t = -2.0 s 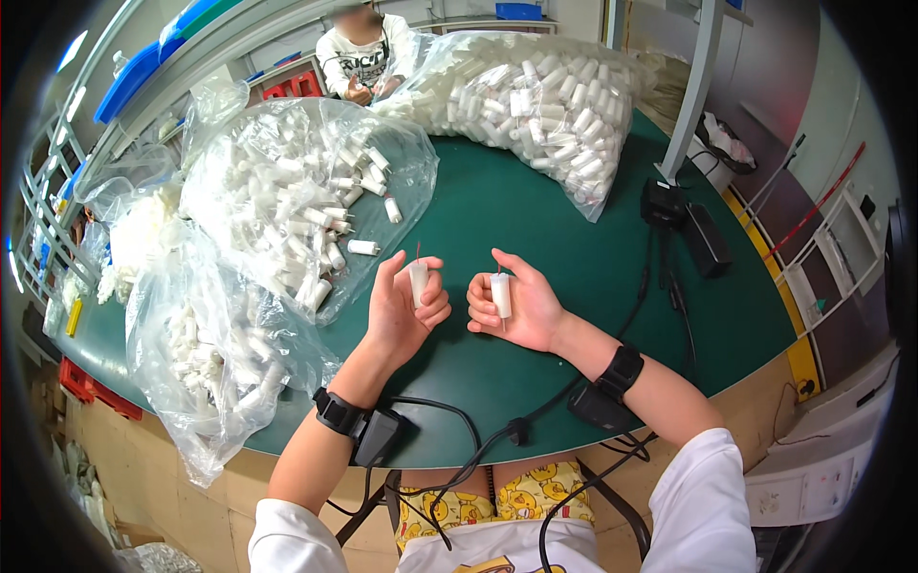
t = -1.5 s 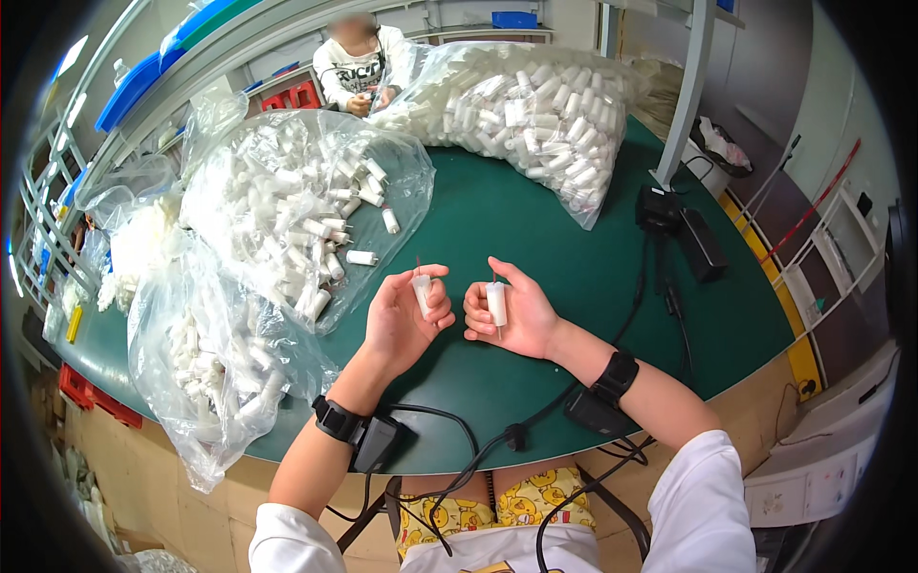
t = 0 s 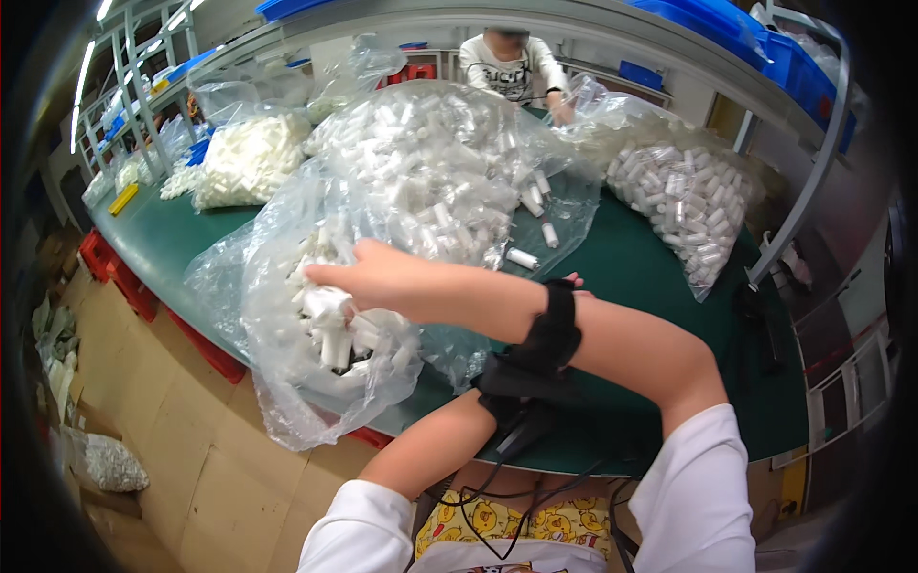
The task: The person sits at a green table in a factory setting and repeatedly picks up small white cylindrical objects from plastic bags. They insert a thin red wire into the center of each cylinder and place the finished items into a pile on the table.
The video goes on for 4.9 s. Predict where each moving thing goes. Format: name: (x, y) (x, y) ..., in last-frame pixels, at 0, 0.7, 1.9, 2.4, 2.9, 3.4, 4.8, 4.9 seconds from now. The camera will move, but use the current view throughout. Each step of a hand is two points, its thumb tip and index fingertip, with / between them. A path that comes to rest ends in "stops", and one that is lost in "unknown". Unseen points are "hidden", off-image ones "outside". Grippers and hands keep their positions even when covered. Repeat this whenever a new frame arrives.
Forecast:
white cylinder with red wire: (532, 206) (534, 205) (596, 269) (575, 280) (559, 270) (559, 273) (580, 294) (582, 296)
white cylinder with red wire: (535, 193) (540, 193) (608, 253) (602, 272) (604, 280) (630, 286) (619, 292) (616, 296)
left hand: (569, 282)/(576, 286) (556, 283)/(561, 299) (574, 271)/(579, 276) (570, 278)/(559, 268) (551, 266)/(558, 260) (557, 265)/(569, 266) (579, 273)/(600, 288) (582, 274)/(600, 290)
right hand: (334, 267)/(351, 273) (527, 216)/(544, 188) (585, 278)/(598, 262) (606, 277)/(599, 269) (591, 288)/(585, 276) (600, 278)/(605, 287) (613, 273)/(608, 295) (607, 271)/(608, 295)

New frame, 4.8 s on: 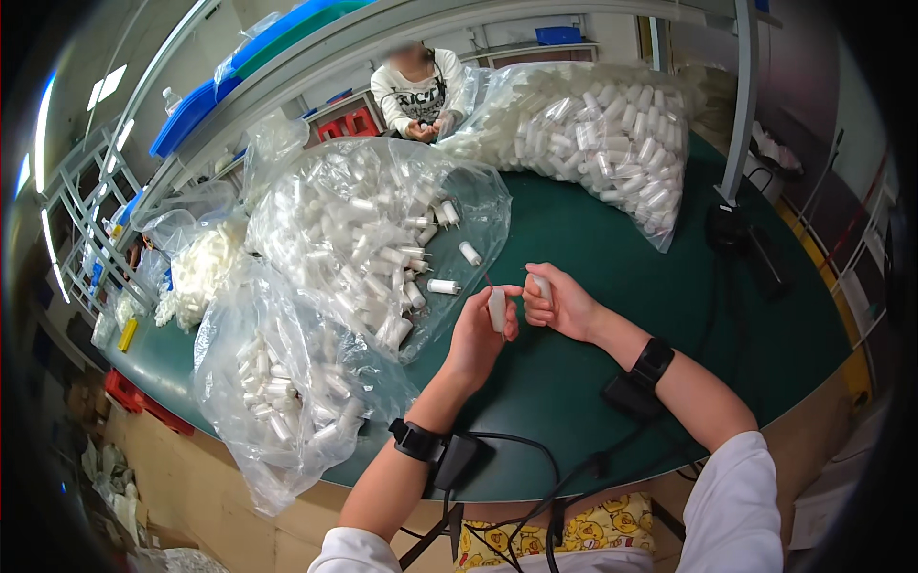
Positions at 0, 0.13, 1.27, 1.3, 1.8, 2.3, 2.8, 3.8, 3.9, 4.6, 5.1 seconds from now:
white cylinder with red wire: (496, 308) (498, 310) (483, 320) (483, 318) (489, 324) (496, 315) (499, 321) (516, 283) (525, 262) hidden hidden
left hand: (486, 287)/(519, 291) (489, 288)/(520, 293) (485, 295)/(494, 311) (484, 292)/(495, 309) (484, 304)/(493, 320) (490, 293)/(516, 299) (496, 300)/(513, 296) (492, 288)/(509, 287) (489, 289)/(503, 287) (509, 296)/(511, 298) (497, 303)/(507, 301)
right hand: (535, 268)/(539, 293) (528, 269)/(538, 293) (533, 270)/(518, 289) (534, 269)/(517, 289) (536, 269)/(511, 294) (535, 264)/(530, 300) (531, 271)/(540, 305) (525, 266)/(517, 273) (533, 248)/(526, 260) (272, 383)/(288, 388) (325, 346)/(333, 356)

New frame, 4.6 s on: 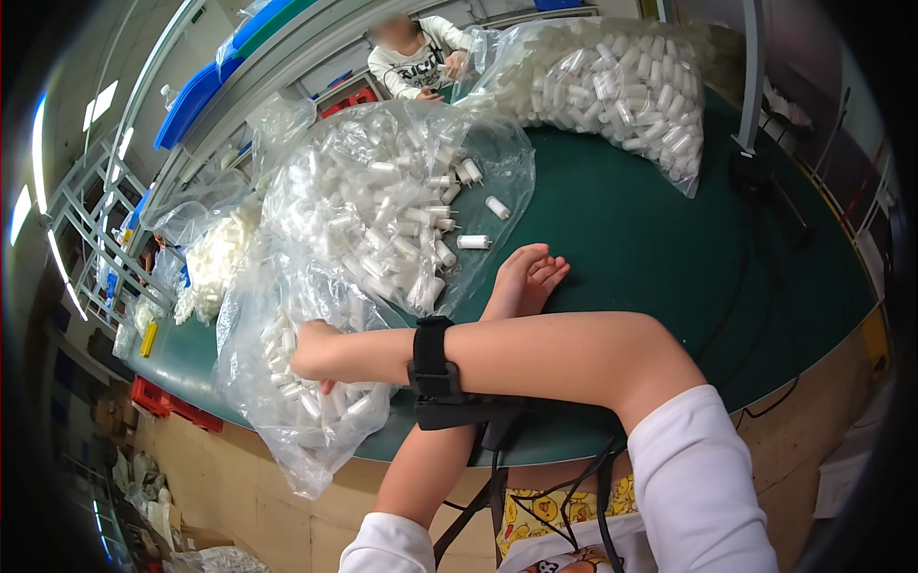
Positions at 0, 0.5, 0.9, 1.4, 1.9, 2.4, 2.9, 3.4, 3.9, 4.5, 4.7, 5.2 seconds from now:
white cylinder with red wire: (498, 208) (498, 208) (496, 211) (502, 222) (509, 236) (536, 239) (552, 231) stops
white cylinder with red wire: (473, 242) (473, 242) (473, 242) (494, 208) (492, 244) (506, 243) (501, 246) (508, 257) (512, 262) (511, 264) (523, 253) (514, 253)
left hand: (541, 247)/(542, 249) (528, 256)/(538, 254) (520, 257)/(536, 262) (515, 249)/(526, 256) (495, 235)/(498, 233) (496, 234)/(495, 221) (491, 234)/(507, 222) (504, 241)/(515, 253) (520, 238)/(531, 249) (511, 231)/(523, 241) (509, 223)/(529, 225) (500, 225)/(541, 233)
right hand: (299, 362)/(316, 365) (353, 314)/(363, 324) (492, 232)/(498, 207) (493, 224)/(508, 206) (518, 243)/(519, 240) (535, 241)/(524, 230) (550, 219)/(534, 226) (548, 219)/(545, 240) (549, 216)/(564, 240) (548, 210)/(547, 234) (548, 206)/(536, 236) (550, 205)/(555, 235)

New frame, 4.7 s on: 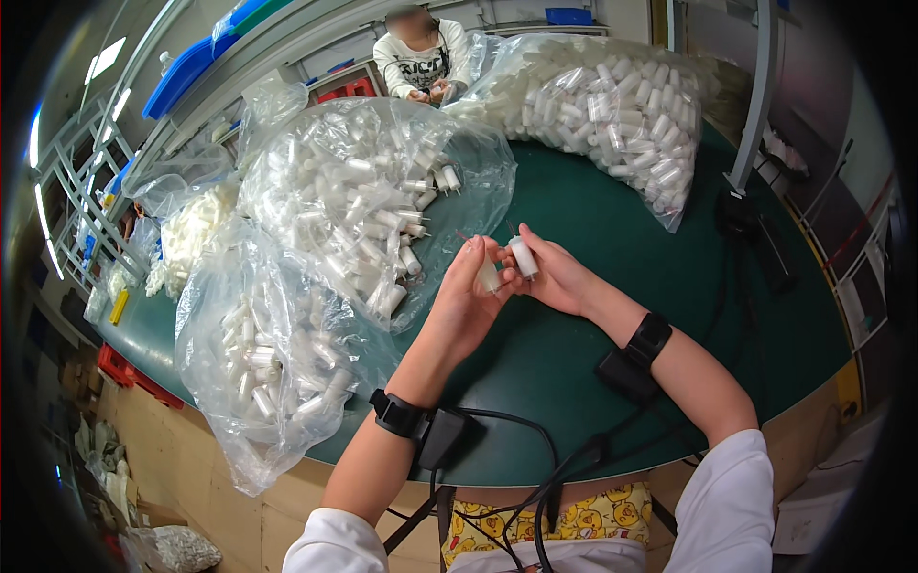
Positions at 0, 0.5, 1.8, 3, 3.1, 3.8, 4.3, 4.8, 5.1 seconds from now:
left hand: (479, 239)/(500, 243) (470, 240)/(511, 253) (506, 250)/(508, 275) (500, 259)/(502, 264) (501, 265)/(507, 263) (484, 254)/(512, 256) (480, 257)/(496, 256) stops
right hand: (524, 224)/(507, 254) (526, 224)/(527, 255) (525, 228)/(524, 269) (516, 245)/(527, 265) (517, 247)/(521, 265) (526, 234)/(512, 252) (531, 240)/(511, 251) (524, 238)/(513, 258) (530, 240)/(525, 261)

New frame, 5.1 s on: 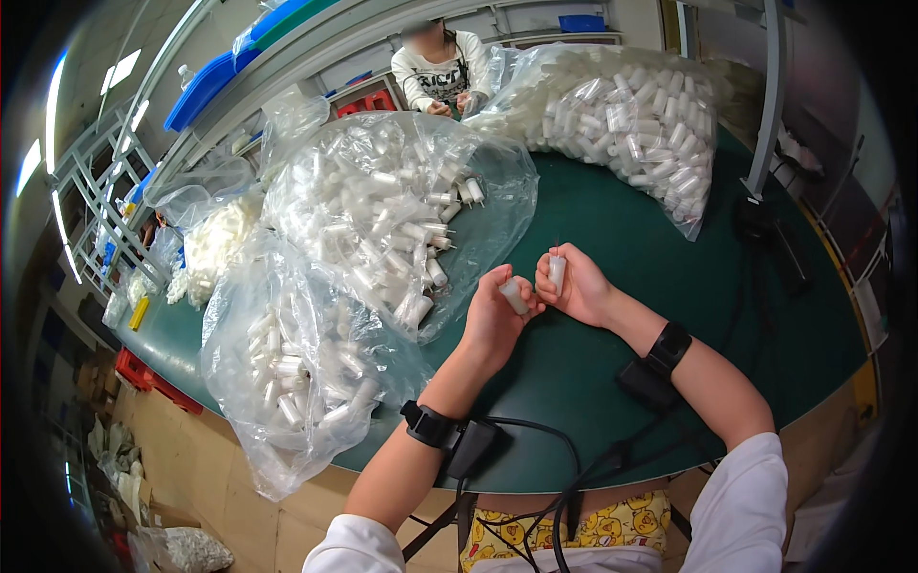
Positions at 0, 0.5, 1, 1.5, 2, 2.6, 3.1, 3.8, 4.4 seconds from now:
white cylinder with red wire: (514, 297) (507, 300) (496, 288) (501, 294) (505, 304) (511, 297) (513, 299) (516, 291) (547, 265)
left hand: (507, 271)/(517, 272) (501, 271)/(503, 265) (500, 265)/(496, 271) (500, 266)/(508, 279) (511, 273)/(513, 289) (511, 265)/(521, 289) (511, 269)/(525, 292) (513, 269)/(531, 283) (507, 282)/(514, 290)
right hand: (551, 251)/(546, 273) (550, 255)/(534, 266) (542, 251)/(542, 265) (546, 251)/(544, 267) (541, 260)/(536, 269) (536, 259)/(534, 275) (533, 267)/(529, 276) (530, 269)/(515, 270) (555, 240)/(544, 253)

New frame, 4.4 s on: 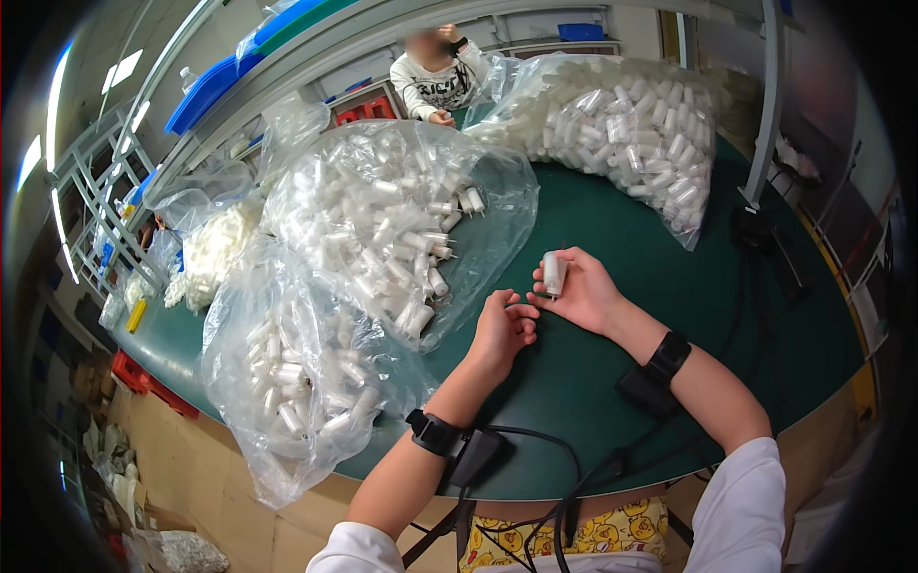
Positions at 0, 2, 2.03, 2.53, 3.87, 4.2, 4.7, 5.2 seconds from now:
white cylinder with red wire: (465, 202) hidden hidden hidden (486, 238) (502, 282) stops
white cylinder with red wire: (475, 199) hidden hidden hidden hidden (522, 286) (535, 284) (548, 282)
left hand: (510, 290)/(518, 298) (532, 289)/(537, 306) (532, 289)/(536, 306) (529, 289)/(536, 303) (511, 281)/(522, 289) (508, 275)/(525, 281) (490, 279)/(509, 283) (494, 268)/(511, 291)
right hand: (559, 249)/(548, 261) (475, 211)/(475, 190) (475, 211)/(475, 192) (473, 210)/(484, 196) (498, 251)/(509, 228) (528, 293)/(537, 281) (541, 292)/(528, 283) (554, 271)/(535, 281)

